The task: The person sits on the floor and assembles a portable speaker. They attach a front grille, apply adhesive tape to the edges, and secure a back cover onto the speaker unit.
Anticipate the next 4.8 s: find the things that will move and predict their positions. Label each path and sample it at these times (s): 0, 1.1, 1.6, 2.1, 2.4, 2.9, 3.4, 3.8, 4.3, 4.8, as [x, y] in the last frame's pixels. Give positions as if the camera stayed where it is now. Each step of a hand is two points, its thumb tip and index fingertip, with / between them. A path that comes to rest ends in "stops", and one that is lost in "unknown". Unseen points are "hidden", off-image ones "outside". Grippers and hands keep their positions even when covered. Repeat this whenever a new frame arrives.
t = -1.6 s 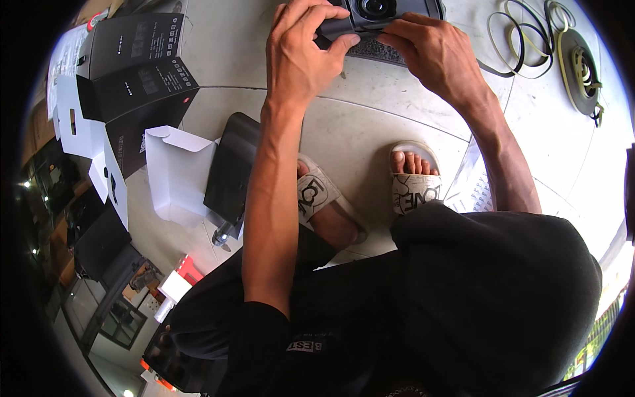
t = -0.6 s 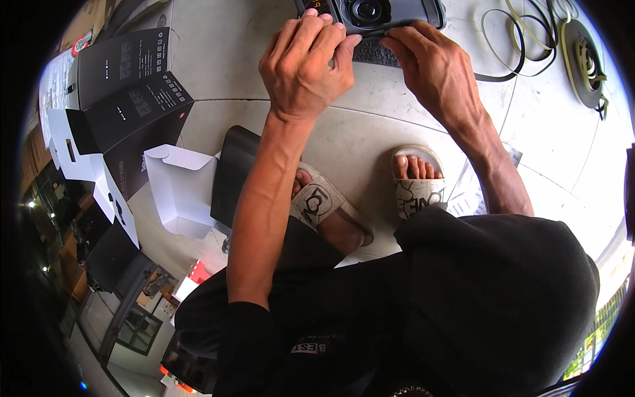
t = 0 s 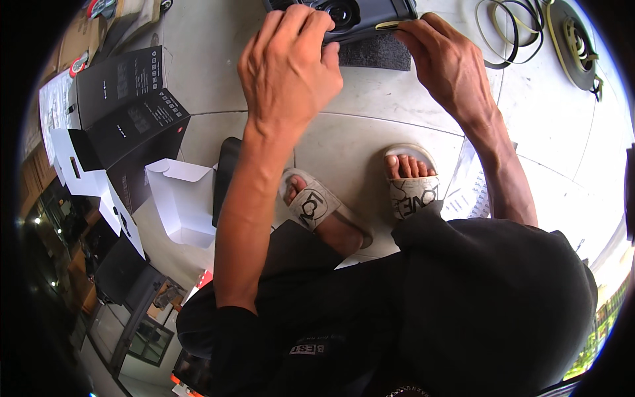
black portable speaker: [345, 14] [351, 6] [356, 0] outside outside outside outside outside outside hidden
black foam tape strip with yellow backing: [488, 65] [447, 17] [440, 13] [442, 12] [441, 11] [429, 31] [525, 53] [545, 71] [530, 75] [530, 75]
left hand: [329, 42]/[324, 37] [336, 35]/[326, 36] [365, 34]/[333, 38] [375, 23]/[347, 5] [394, 7]/outside [399, 9]/outside [415, 8]/outside [377, 26]/outside [316, 15]/outside [345, 80]/[320, 76]
right hand: [405, 38]/[403, 30] [440, 26]/[440, 20] [436, 19]/[437, 21] [441, 18]/[442, 19] [440, 20]/[441, 20] [416, 29]/[418, 28] [555, 87]/[556, 77] [545, 74]/[549, 67] [529, 76]/[544, 27] [79, 124]/[119, 48]

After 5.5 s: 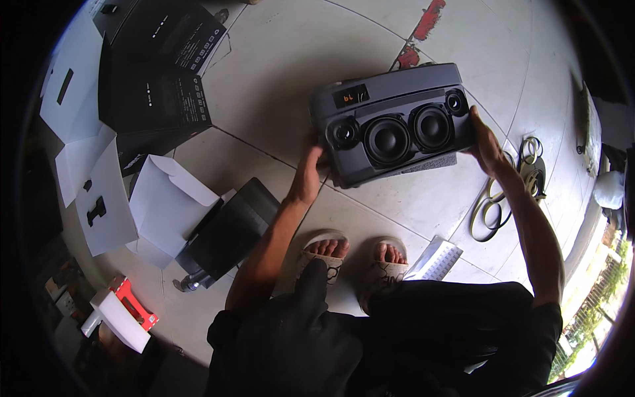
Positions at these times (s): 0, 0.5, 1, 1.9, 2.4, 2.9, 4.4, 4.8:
black portable speaker: [393, 123] [381, 127] [385, 124] [385, 124] [385, 124] [385, 124] [374, 141] [381, 136]
black mesh speaker grille: [230, 233] [230, 233] [232, 230] [398, 131] [400, 128] [397, 130] [370, 151] [375, 145]
left hand: [319, 145]/[328, 128] [301, 139]/[323, 131] [201, 260]/[195, 256] [303, 134]/[304, 130] [316, 132]/[312, 127] [319, 138]/[309, 130] [457, 135]/[457, 125] [446, 144]/[454, 129]
right hand: [473, 104]/[448, 118] [477, 132]/[461, 133] [302, 199]/[301, 174] [479, 137]/[485, 128] [475, 126]/[481, 125] [472, 138]/[475, 130] [435, 167]/[452, 166] [429, 174]/[447, 172]

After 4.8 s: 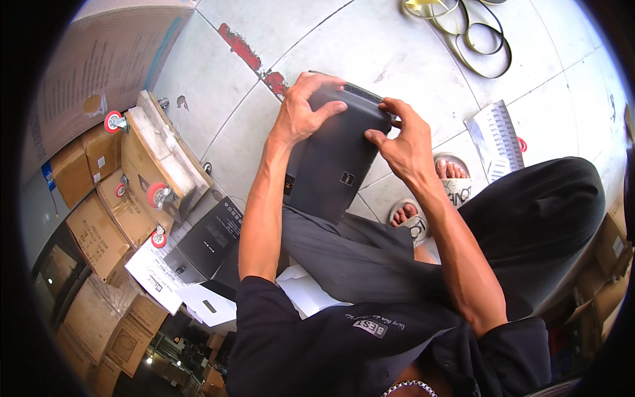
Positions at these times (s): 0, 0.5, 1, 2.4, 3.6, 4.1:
black mesh speaker grille: [332, 159] [333, 151] [337, 149] [330, 155] [331, 144] [332, 152]
left hand: [348, 106]/[340, 83] [345, 105]/[337, 93] [347, 103]/[344, 94] [325, 109]/[334, 91] [330, 109]/[331, 93] [336, 122]/[335, 95]
right hand: [372, 131]/[385, 103] [376, 127]/[383, 104] [379, 124]/[384, 105] [366, 119]/[361, 100] [370, 118]/[368, 91] [377, 126]/[376, 105]

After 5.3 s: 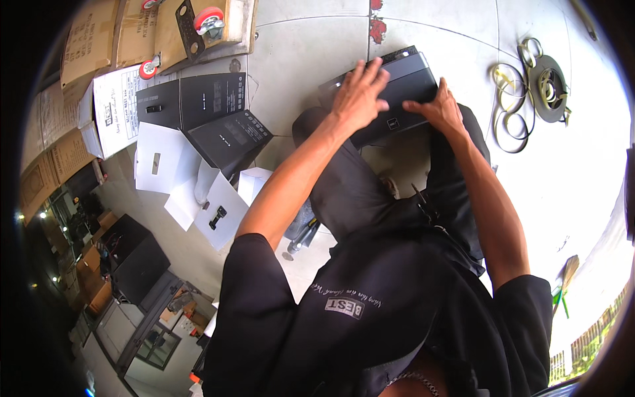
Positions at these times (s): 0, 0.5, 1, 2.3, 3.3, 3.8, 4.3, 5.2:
left hand: [385, 107]/[382, 70] [380, 91]/[369, 74] [399, 81]/[388, 67] [345, 108]/[335, 91] [364, 125]/[348, 121] [386, 130]/[332, 118] [391, 125]/[333, 113] [411, 111]/[390, 56]
right hand: [406, 108]/[445, 78] [397, 90]/[432, 67] [407, 82]/[431, 68] [365, 101]/[369, 68] [371, 138]/[384, 92] [416, 117]/[443, 70] [420, 112]/[438, 69] [427, 109]/[436, 87]

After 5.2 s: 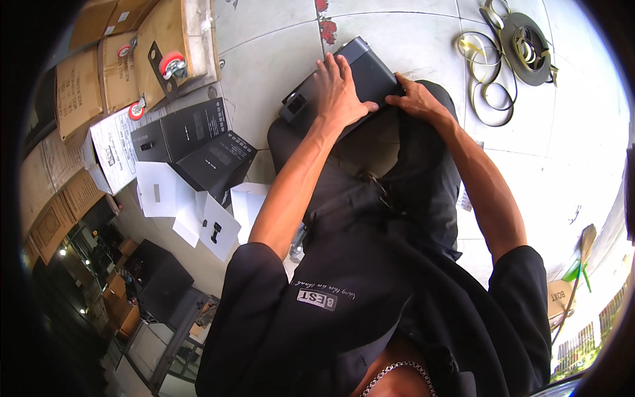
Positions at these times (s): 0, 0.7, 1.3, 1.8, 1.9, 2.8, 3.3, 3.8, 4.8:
black portable speaker: [342, 89] [338, 94] [342, 94] [346, 95] [346, 95] [343, 94] [348, 88] [349, 85] [331, 104]
black mesh speaker grille: [352, 97] [342, 105] [348, 105] [353, 106] [353, 106] [346, 107] [350, 100] [350, 98] [340, 111]
left hand: [373, 105]/[339, 55] [338, 81]/[331, 59] [320, 101]/[310, 82] [321, 105]/[310, 91] [318, 111]/[305, 96] [368, 74]/[362, 49] [369, 73]/[368, 68] [359, 66]/[351, 41] [304, 102]/[306, 97]
right hand: [388, 100]/[398, 74] [360, 74]/[375, 55] [336, 86]/[326, 60] [337, 93]/[329, 72] [335, 100]/[326, 75] [397, 89]/[405, 78] [391, 98]/[394, 89] [392, 83]/[398, 64] [302, 94]/[302, 70]

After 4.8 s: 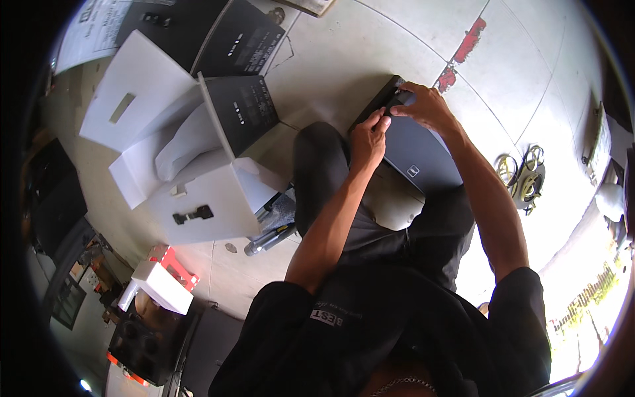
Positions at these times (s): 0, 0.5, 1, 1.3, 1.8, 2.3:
black portable speaker: [412, 141] [428, 134] [420, 147] [420, 144] [426, 121] [442, 132]
black mesh speaker grille: [417, 154] [422, 152] [412, 164] [411, 163] [414, 138] [428, 143]
left hand: [389, 117]/[385, 109] [401, 108]/[387, 103] [399, 109]/[395, 108] [351, 93]/[373, 93] [359, 56]/[366, 62] [450, 203]/[456, 171]
right hand: [396, 111]/[404, 86] [458, 118]/[469, 114] [477, 160]/[465, 161] [482, 161]/[480, 152] [490, 161]/[463, 135] [436, 78]/[438, 59]

